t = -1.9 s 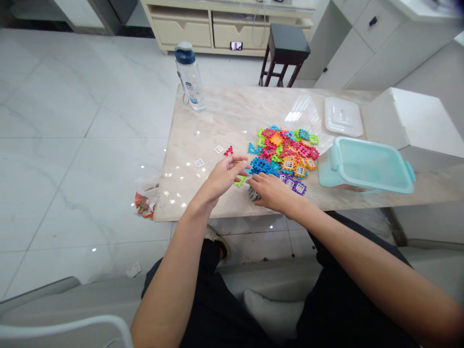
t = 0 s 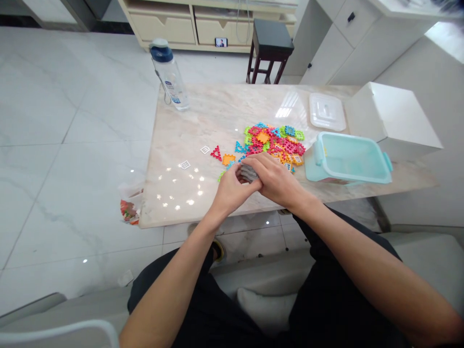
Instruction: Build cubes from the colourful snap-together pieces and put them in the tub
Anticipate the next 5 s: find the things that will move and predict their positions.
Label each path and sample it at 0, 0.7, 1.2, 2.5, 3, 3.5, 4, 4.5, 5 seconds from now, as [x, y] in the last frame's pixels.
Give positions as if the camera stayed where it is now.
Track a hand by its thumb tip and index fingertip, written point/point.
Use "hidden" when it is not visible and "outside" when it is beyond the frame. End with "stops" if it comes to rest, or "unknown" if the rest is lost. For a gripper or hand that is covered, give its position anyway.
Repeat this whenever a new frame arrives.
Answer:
stack of grey snap pieces: [248, 173] [249, 165] [272, 159] [330, 152] [326, 152] [330, 153] stops
left hand: [263, 181]/[255, 170] [254, 172]/[252, 167] [279, 168]/[270, 157] [260, 148]/[264, 150] [250, 152]/[256, 151] [224, 155]/[228, 153] [230, 152]/[232, 152] [236, 152]/[237, 152] [239, 157]/[235, 157]
right hand: [255, 176]/[237, 167] [250, 172]/[249, 164] [277, 168]/[270, 160] [331, 149]/[334, 153] [331, 151]/[331, 149] [349, 142]/[352, 135] [272, 164]/[279, 158] [278, 161]/[282, 159] [281, 161]/[286, 164]

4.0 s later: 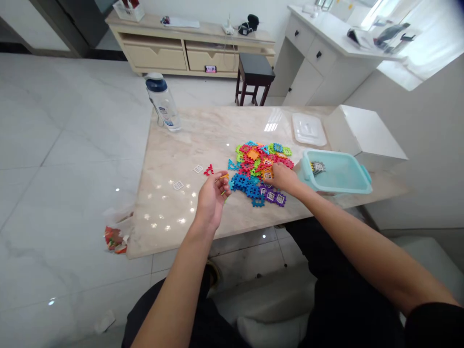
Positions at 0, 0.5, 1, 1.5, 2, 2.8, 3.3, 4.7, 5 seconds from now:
orange square piece with white window: [267, 175] [266, 175] [269, 176] [261, 178] [250, 182] [239, 192] [240, 210] stops
orange square piece with white window: hidden hidden hidden hidden hidden hidden [269, 172] [274, 169] [279, 168]
left hand: [226, 174]/[228, 174] [231, 174]/[232, 173] [235, 179]/[230, 177] [233, 178]/[232, 178] [257, 183]/[249, 186] [240, 194]/[238, 188] [237, 208]/[236, 202] [235, 216]/[237, 207] [238, 218]/[238, 207]

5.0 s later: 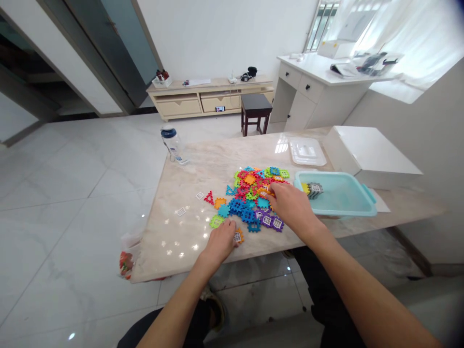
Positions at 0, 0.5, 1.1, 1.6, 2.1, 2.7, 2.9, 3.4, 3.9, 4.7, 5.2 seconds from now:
orange square piece with white window: [238, 237] [236, 229] [239, 214] [231, 212] [234, 212] [234, 203] [232, 206] [230, 210] [230, 214] stops
orange square piece with white window: [267, 192] [259, 212] [246, 215] [234, 211] [236, 212] [237, 203] [235, 206] [232, 209] [233, 213] stops
left hand: [234, 243]/[235, 232] [234, 229]/[235, 225] [239, 214]/[239, 212] [235, 209]/[236, 210] [236, 212]/[237, 211] [220, 201]/[228, 202] [223, 203]/[231, 203] [227, 207]/[235, 207] [228, 211]/[235, 208] [230, 216]/[236, 207] [230, 218]/[237, 208]
right hand: [266, 194]/[270, 198] [261, 213]/[265, 216] [248, 212]/[247, 209] [235, 223]/[228, 201] [234, 220]/[231, 205] [233, 214]/[231, 196] [231, 217]/[228, 198] [232, 221]/[222, 198] [232, 221]/[220, 201] stops

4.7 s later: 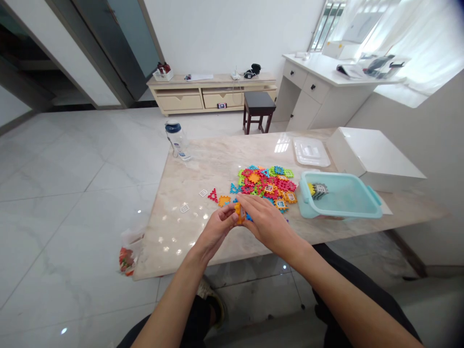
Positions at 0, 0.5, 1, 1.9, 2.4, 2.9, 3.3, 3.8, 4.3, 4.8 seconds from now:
left hand: [239, 214]/[244, 205] [240, 216]/[244, 206] [239, 217]/[243, 209] [243, 221]/[246, 212] [242, 213]/[241, 212] [242, 222]/[243, 219] [241, 218]/[238, 217] stops
right hand: [242, 219]/[231, 199] [241, 220]/[230, 201] [240, 222]/[229, 204] [241, 226]/[234, 211] [243, 216]/[236, 203] [244, 218]/[244, 219] [247, 216]/[247, 218] [245, 214]/[245, 218] [243, 227]/[238, 215] [245, 225]/[241, 215]

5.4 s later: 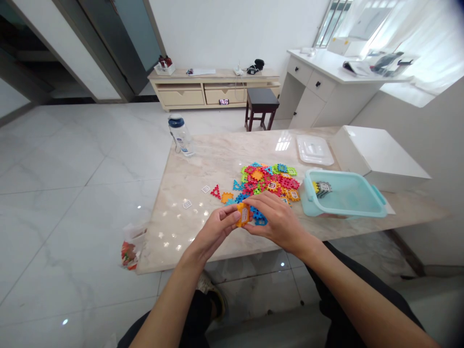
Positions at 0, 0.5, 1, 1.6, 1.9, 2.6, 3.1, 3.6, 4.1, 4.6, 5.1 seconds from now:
orange square piece with white window: [243, 214] [244, 214] [240, 212] [239, 212] [241, 212] [243, 213] [245, 232] [245, 232] [244, 232] [236, 235] [237, 236]
orange square piece with white window: [244, 214] [245, 214] [241, 212] [240, 212] [242, 212] [245, 213] [246, 231] [246, 231] [244, 231] [237, 234] [237, 235]
left hand: [243, 213]/[249, 210] [243, 213]/[250, 208] [239, 208]/[245, 209] [239, 210]/[245, 209] [240, 209]/[247, 207] [231, 198]/[233, 198] [221, 196]/[215, 195] [221, 202]/[217, 196] [222, 202]/[218, 197] [221, 205]/[220, 199] [219, 204]/[218, 198]
right hand: [244, 222]/[241, 205] [242, 225]/[240, 205] [243, 220]/[241, 202] [242, 220]/[238, 203] [243, 220]/[239, 202] [246, 222]/[243, 208] [250, 238]/[248, 227] [250, 238]/[248, 226] [250, 238]/[246, 226] [243, 239]/[238, 227] [243, 240]/[237, 227]

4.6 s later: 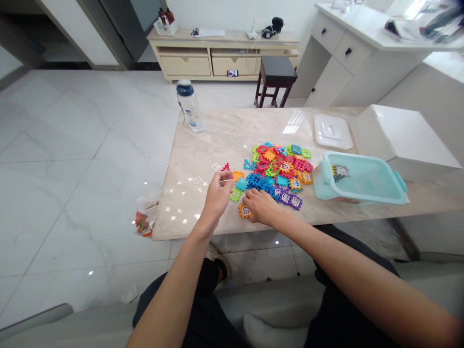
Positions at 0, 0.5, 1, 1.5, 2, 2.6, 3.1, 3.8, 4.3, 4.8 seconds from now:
solid orange square piece: [238, 176] [238, 176] [238, 176] [238, 176] [231, 178] [245, 174] [256, 179] [251, 199] [247, 212] [245, 211]
left hand: [233, 181]/[232, 175] [231, 180]/[230, 174] [235, 181]/[233, 176] [218, 172]/[216, 167] [196, 163]/[197, 159] [232, 169]/[237, 176] [257, 177]/[255, 174] [246, 188]/[239, 177] [222, 175]/[222, 169] [218, 174]/[218, 170]
right hand: [252, 216]/[247, 204] [252, 216]/[246, 204] [252, 217]/[246, 204] [244, 201]/[247, 192] [232, 180]/[233, 173] [252, 175]/[247, 176] [260, 191]/[256, 172] [252, 206]/[249, 192] [249, 222]/[250, 208] [248, 218]/[249, 199]

